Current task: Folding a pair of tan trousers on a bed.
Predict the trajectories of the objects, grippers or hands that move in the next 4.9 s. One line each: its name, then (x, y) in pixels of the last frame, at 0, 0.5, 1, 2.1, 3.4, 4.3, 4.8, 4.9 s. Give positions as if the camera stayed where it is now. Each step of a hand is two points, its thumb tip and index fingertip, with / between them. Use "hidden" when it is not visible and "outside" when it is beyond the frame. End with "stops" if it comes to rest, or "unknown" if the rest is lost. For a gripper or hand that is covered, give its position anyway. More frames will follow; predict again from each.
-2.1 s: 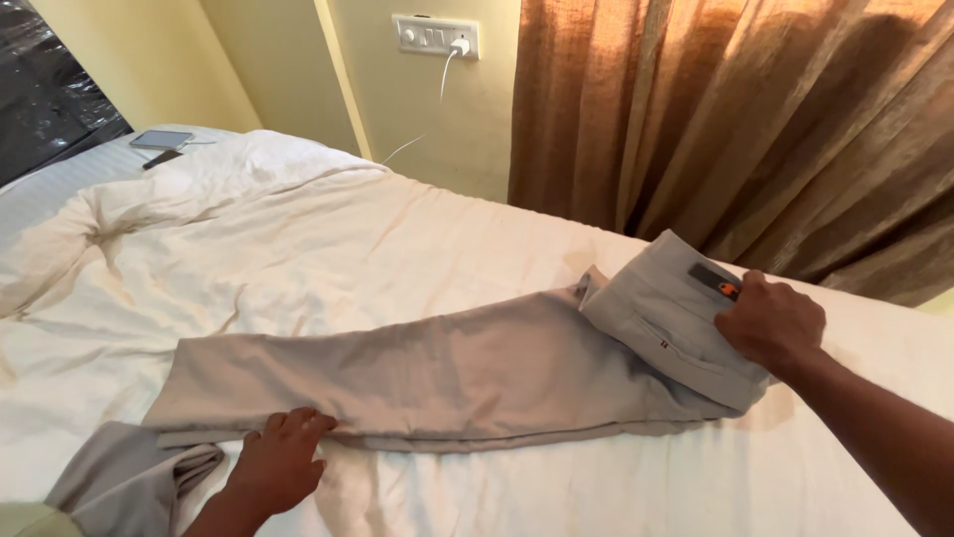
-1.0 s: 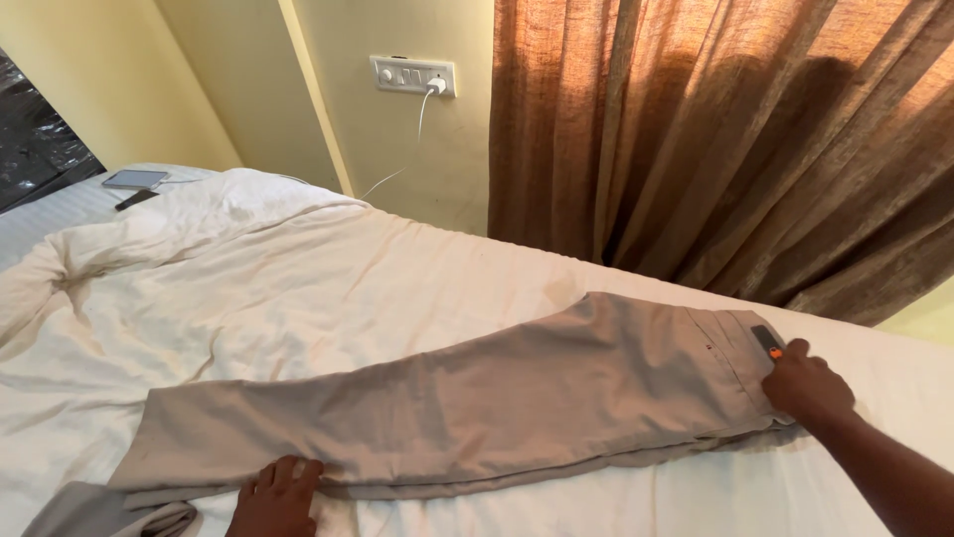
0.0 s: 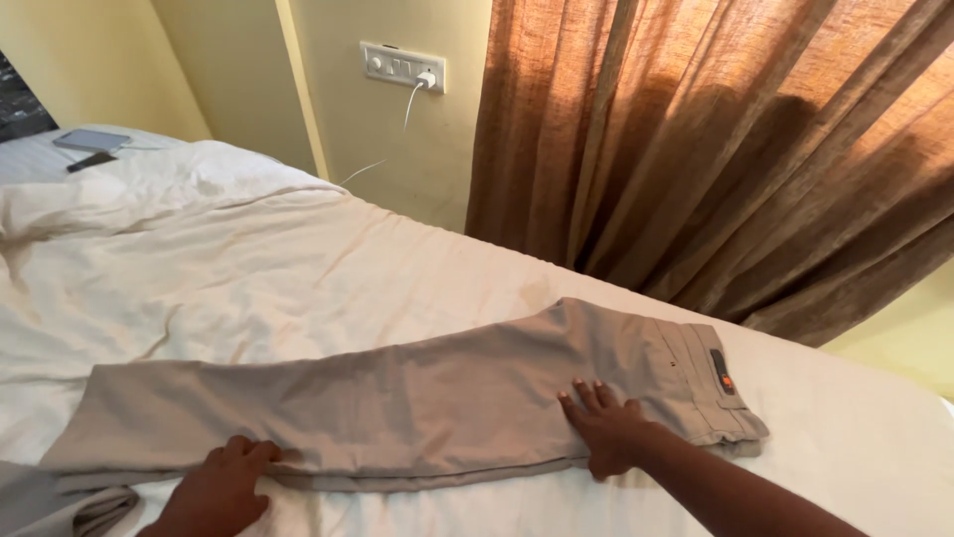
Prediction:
left hand: (260, 507)/(275, 457) (268, 487)/(277, 450) (262, 490)/(292, 442) (234, 468)/(187, 441) (170, 453)/(140, 431) (80, 452)/(73, 456) (97, 471)/(81, 455) (100, 477)/(87, 451)
right hand: (607, 468)/(564, 391) (593, 476)/(563, 394) (592, 445)/(560, 400) (580, 460)/(556, 409) (559, 454)/(538, 399) (571, 444)/(539, 401) (575, 463)/(535, 409) (573, 464)/(532, 405)

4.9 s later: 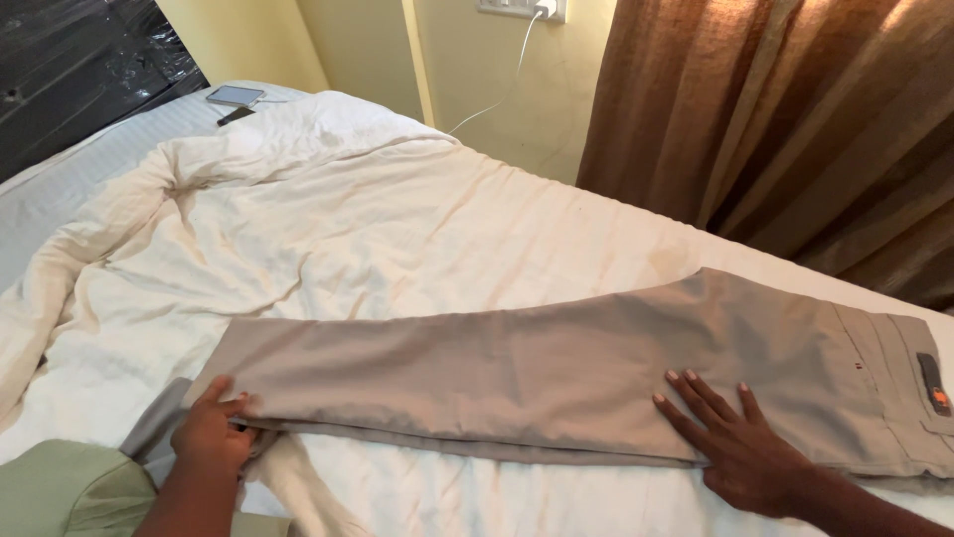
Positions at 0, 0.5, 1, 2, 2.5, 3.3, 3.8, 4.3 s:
tan trousers: (581, 379) (579, 384) (587, 382) (657, 360) (661, 370) (661, 373) (662, 370) (671, 367)
left hand: (239, 403)/(229, 378) (230, 379)/(212, 357) (264, 350)/(255, 319) (396, 384)/(373, 317) (464, 422)/(450, 349) (540, 513)/(569, 474) (493, 435)/(484, 427) (482, 425)/(466, 408)
right hand: (709, 470)/(660, 395) (636, 451)/(626, 377) (645, 453)/(624, 385) (583, 382)/(582, 350) (527, 357)/(512, 330) (541, 355)/(524, 339) (568, 386)/(543, 334) (598, 389)/(575, 320)

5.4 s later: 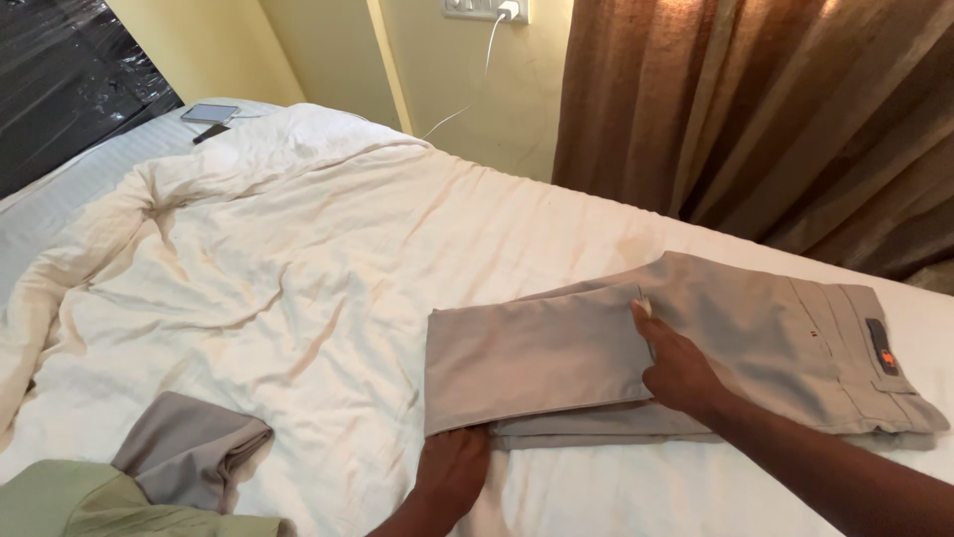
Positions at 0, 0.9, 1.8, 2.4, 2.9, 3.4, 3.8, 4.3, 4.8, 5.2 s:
tan trousers: (663, 336) (654, 358) (654, 359) (640, 360) (606, 370) (604, 380) (604, 381) (599, 377) (606, 379) (611, 375)
right hand: (662, 375)/(635, 302) (688, 379)/(652, 333) (684, 397)/(655, 334) (662, 396)/(642, 337) (625, 409)/(606, 349) (629, 419)/(608, 359) (636, 418)/(609, 358) (634, 411)/(608, 353) (649, 410)/(620, 357) (659, 442)/(619, 403)

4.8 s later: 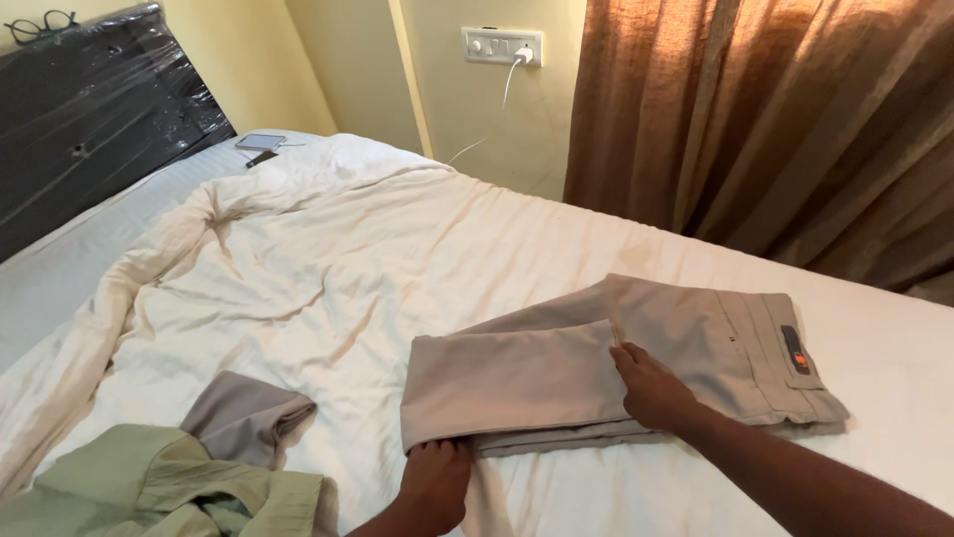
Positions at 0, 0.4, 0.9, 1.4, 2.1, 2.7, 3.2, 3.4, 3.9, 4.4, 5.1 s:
left hand: (450, 491)/(453, 462) (491, 465)/(475, 460) (478, 420)/(458, 378) (511, 421)/(478, 356) (529, 404)/(509, 349) (523, 407)/(498, 351) (514, 389)/(489, 344) (504, 384)/(480, 344) (488, 376)/(457, 343) (477, 368)/(439, 339) (477, 367)/(440, 337)
right hand: (643, 392)/(617, 346) (651, 416)/(615, 384) (633, 398)/(621, 380) (581, 410)/(567, 366) (529, 404)/(518, 349) (524, 397)/(519, 348) (533, 382)/(534, 338) (537, 375)/(540, 332) (544, 371)/(553, 328) (548, 365)/(559, 324) (548, 364)/(559, 322)

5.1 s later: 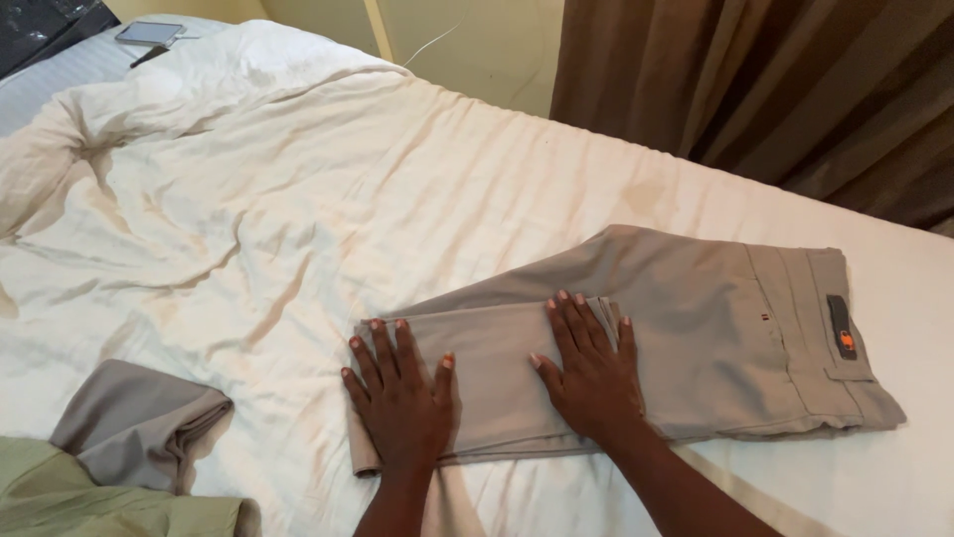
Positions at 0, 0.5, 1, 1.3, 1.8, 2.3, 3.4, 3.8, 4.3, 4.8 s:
left hand: (446, 359)/(396, 321) (445, 360)/(395, 322) (445, 357)/(397, 321) (445, 357)/(396, 321) (461, 366)/(404, 323) (459, 397)/(427, 325) (450, 397)/(421, 331) stops
right hand: (539, 357)/(555, 301) (539, 357)/(556, 303) (539, 355)/(554, 302) (539, 357)/(556, 302) (562, 377)/(555, 305) (572, 391)/(558, 320) (616, 375)/(602, 315) (651, 345)/(648, 283) (678, 335)/(686, 271) (668, 335)/(675, 269)

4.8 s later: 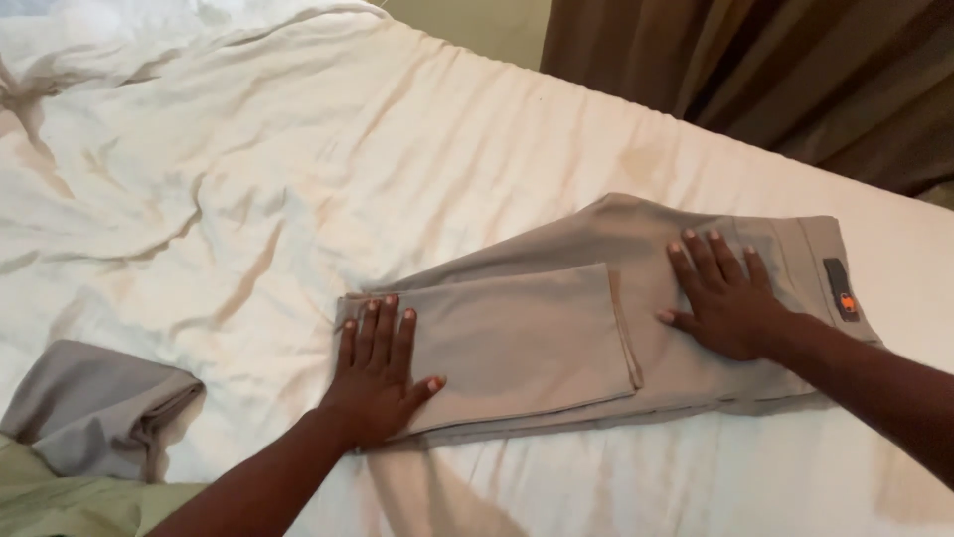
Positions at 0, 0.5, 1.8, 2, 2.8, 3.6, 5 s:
left hand: (435, 372)/(405, 303) (441, 380)/(406, 314) (488, 357)/(439, 309) (471, 364)/(419, 320) (465, 362)/(414, 321) stops
right hand: (663, 307)/(672, 239) (659, 315)/(675, 247) (548, 347)/(553, 290) (549, 349)/(554, 290) (568, 333)/(579, 278) stops

